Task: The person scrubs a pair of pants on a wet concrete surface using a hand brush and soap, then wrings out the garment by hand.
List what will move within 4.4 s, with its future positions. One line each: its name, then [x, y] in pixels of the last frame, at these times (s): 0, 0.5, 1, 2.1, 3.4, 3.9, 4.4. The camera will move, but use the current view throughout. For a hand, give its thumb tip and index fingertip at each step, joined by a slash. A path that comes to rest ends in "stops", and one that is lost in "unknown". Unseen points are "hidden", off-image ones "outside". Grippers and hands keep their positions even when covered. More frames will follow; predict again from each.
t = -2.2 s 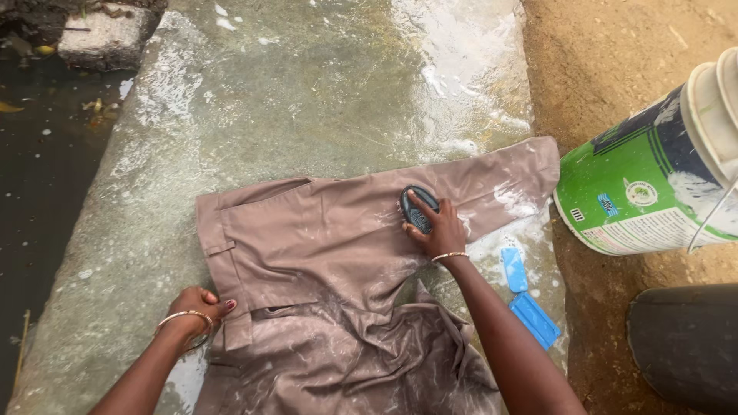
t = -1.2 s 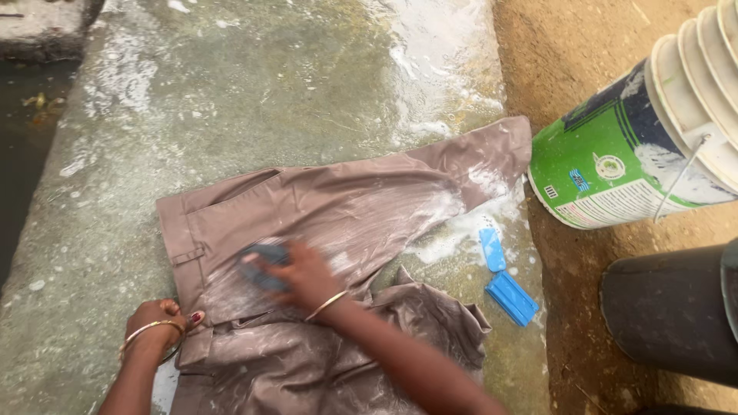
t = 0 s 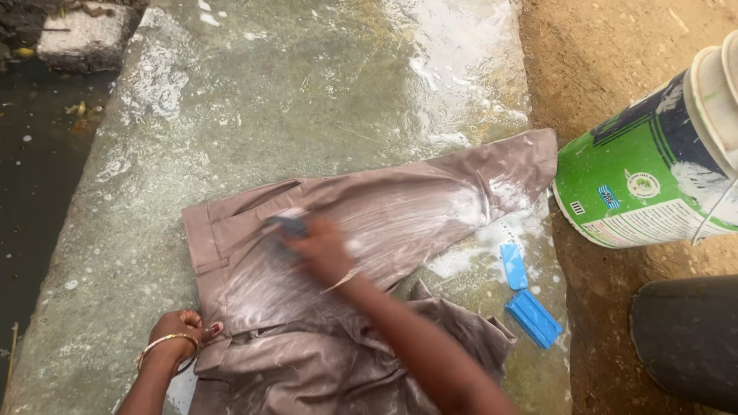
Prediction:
brown pants: [346, 282] [355, 284] [358, 280] [346, 289] [296, 299] [277, 298] [283, 298]
dark oval scrub brush: [287, 235] [185, 288] [317, 191] [488, 178] [299, 258] [529, 203] [534, 218]
left hand: [220, 330]/[198, 341] [215, 330]/[201, 327] [246, 318]/[225, 325] [222, 344]/[195, 353] [248, 327]/[256, 320] [223, 350]/[230, 328] [228, 347]/[237, 325]
right hand: [290, 245]/[275, 233] [201, 304]/[175, 285] [304, 215]/[314, 211] [461, 185]/[480, 161] [295, 292]/[290, 249] [505, 211]/[530, 187] [480, 167]/[484, 172]

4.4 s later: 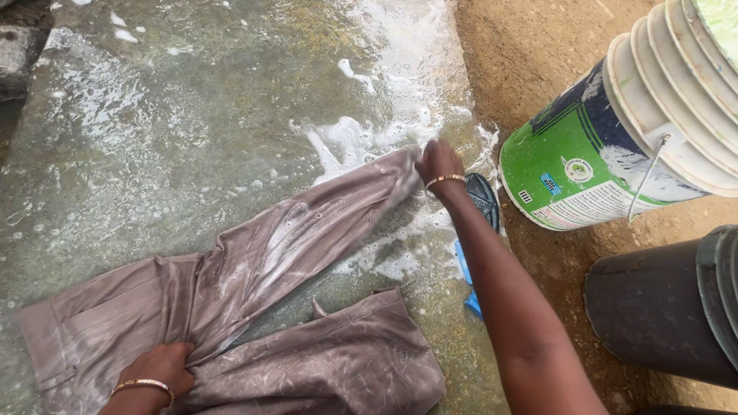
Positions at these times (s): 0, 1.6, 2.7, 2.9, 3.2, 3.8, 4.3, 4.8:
brown pants: [236, 317] [233, 329] [229, 324] [223, 321] [225, 325] [233, 310] [226, 327] [222, 322]
dark oval scrub brush: [481, 203] [310, 254] [163, 283] [391, 158] [208, 272] [194, 332] [258, 282] [413, 192]
left hand: [183, 376]/[192, 352] [217, 366]/[170, 296] [215, 367]/[169, 303] [212, 370]/[165, 305] [219, 369]/[171, 304] [216, 369]/[174, 304] [219, 374]/[172, 307] [294, 299]/[274, 277]
right hand: [424, 159]/[429, 163] [306, 267]/[305, 257] [192, 282]/[162, 269] [368, 174]/[374, 153] [232, 279]/[219, 261] [231, 321]/[216, 302] [267, 305]/[265, 284] [403, 210]/[410, 179]

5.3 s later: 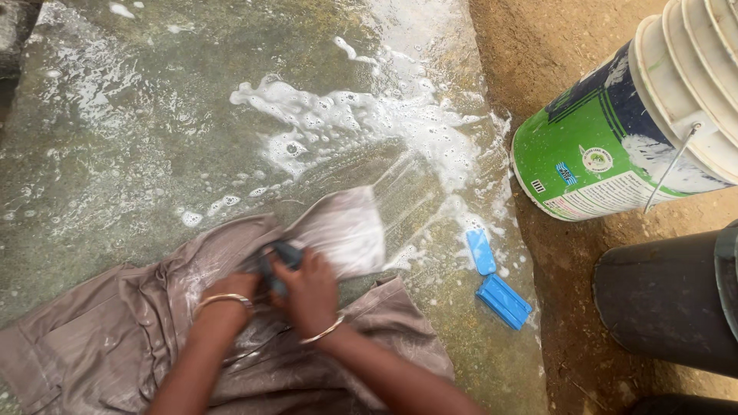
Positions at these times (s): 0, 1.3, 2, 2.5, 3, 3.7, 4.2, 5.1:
brown pants: [225, 329] [219, 338] [221, 333] [210, 313] [208, 324] [226, 335] [227, 334] [215, 334]
dark oval scrub brush: [279, 265] [348, 218] [306, 270] [337, 162] [353, 162] [327, 213] [314, 194] [311, 196]
left hand: [250, 300]/[255, 290] [188, 338]/[192, 329] [292, 331]/[300, 312] [287, 330]/[295, 302] [300, 313]/[301, 305] [326, 334]/[323, 323] [324, 339]/[320, 329] [321, 341]/[315, 331]
right hand: [275, 292]/[272, 250] [338, 243]/[336, 215] [320, 262]/[298, 244] [324, 195]/[310, 167] [346, 186]/[347, 154] [327, 240]/[306, 212] [313, 229]/[296, 199] [303, 231]/[294, 198]

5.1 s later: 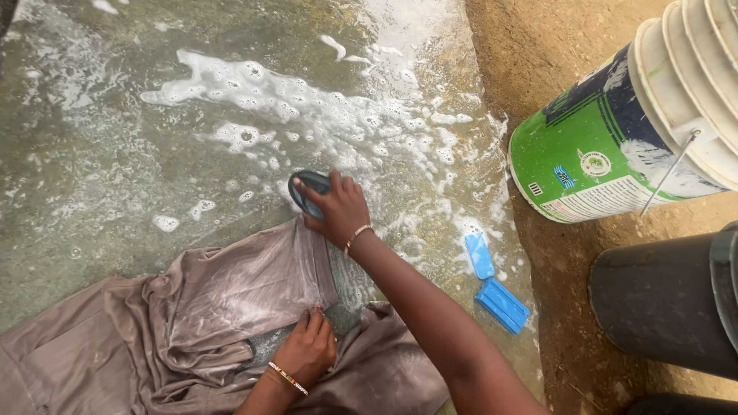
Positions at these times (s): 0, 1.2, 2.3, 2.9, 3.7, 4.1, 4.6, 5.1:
brown pants: [213, 334] [208, 332] [218, 334] [217, 334] [241, 330] [286, 268] [250, 249] [308, 281]
dark oval scrub brush: [311, 194] [339, 176] [323, 192] [341, 261] [470, 228] stops
left hand: [321, 341]/[316, 330] [299, 315]/[306, 296] [314, 314]/[267, 256] [318, 314]/[269, 255] [326, 161]/[295, 129] [302, 217]/[290, 193] [289, 334]/[290, 322] [364, 190]/[332, 192]
right hand: [303, 229]/[293, 196] [327, 197]/[331, 163] [311, 224]/[303, 192] [341, 267]/[333, 237] [430, 153]/[429, 158] [355, 163]/[358, 149] [319, 352]/[315, 311] [416, 226]/[420, 197]

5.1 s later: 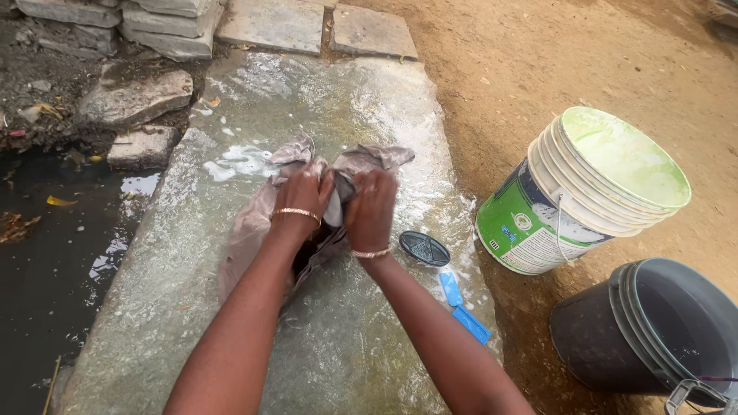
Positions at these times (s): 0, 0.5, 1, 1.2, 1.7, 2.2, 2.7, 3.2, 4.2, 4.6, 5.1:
brown pants: [306, 219] [334, 236] [330, 201] [346, 212] [351, 220] [344, 224] [326, 229] [348, 235] [317, 235] [288, 208] [311, 182]
left hand: [330, 177]/[319, 184] [357, 192]/[354, 198] [385, 177]/[384, 177] [366, 142]/[343, 137] [386, 233]/[369, 238] [392, 231]/[383, 233] [386, 215]/[394, 212] [383, 201]/[379, 196] [238, 173]/[225, 154] [124, 133]/[121, 122] [318, 46]/[310, 44]
right hand: [354, 196]/[353, 181] [336, 167]/[333, 156] [363, 168]/[359, 155] [352, 176]/[349, 163] [365, 186]/[365, 174] [343, 169]/[342, 156] [342, 208]/[341, 197] [351, 180]/[350, 169] [440, 204]/[437, 198] [604, 147]/[597, 149] [272, 238]/[271, 224]

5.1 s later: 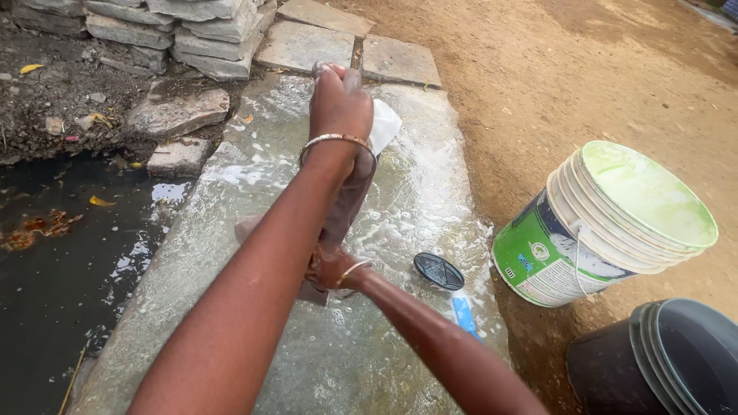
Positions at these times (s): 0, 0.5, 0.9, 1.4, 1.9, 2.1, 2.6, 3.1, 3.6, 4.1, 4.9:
brown pants: [340, 207] [333, 213] [362, 203] [368, 281] [390, 260] [387, 275] [397, 268] [405, 252] [324, 254] [324, 241] [365, 224]
left hand: [354, 84]/[347, 82] [321, 193]/[307, 167] [306, 123]/[306, 126] [397, 261]/[391, 239] [421, 290]/[418, 286] [403, 223]/[398, 202] [408, 224]/[407, 212] [422, 274]/[444, 249] [207, 208]/[190, 194] [197, 190]/[196, 164] [341, 143]/[337, 132]
right hand: [299, 259]/[299, 245] [370, 137]/[359, 143] [421, 149]/[401, 147] [328, 219]/[330, 214] [362, 219]/[366, 199] [370, 219]/[373, 194] [360, 213]/[360, 179] [379, 211]/[382, 186] [492, 253]/[470, 232] [551, 191]/[542, 182] [392, 176]/[386, 161]

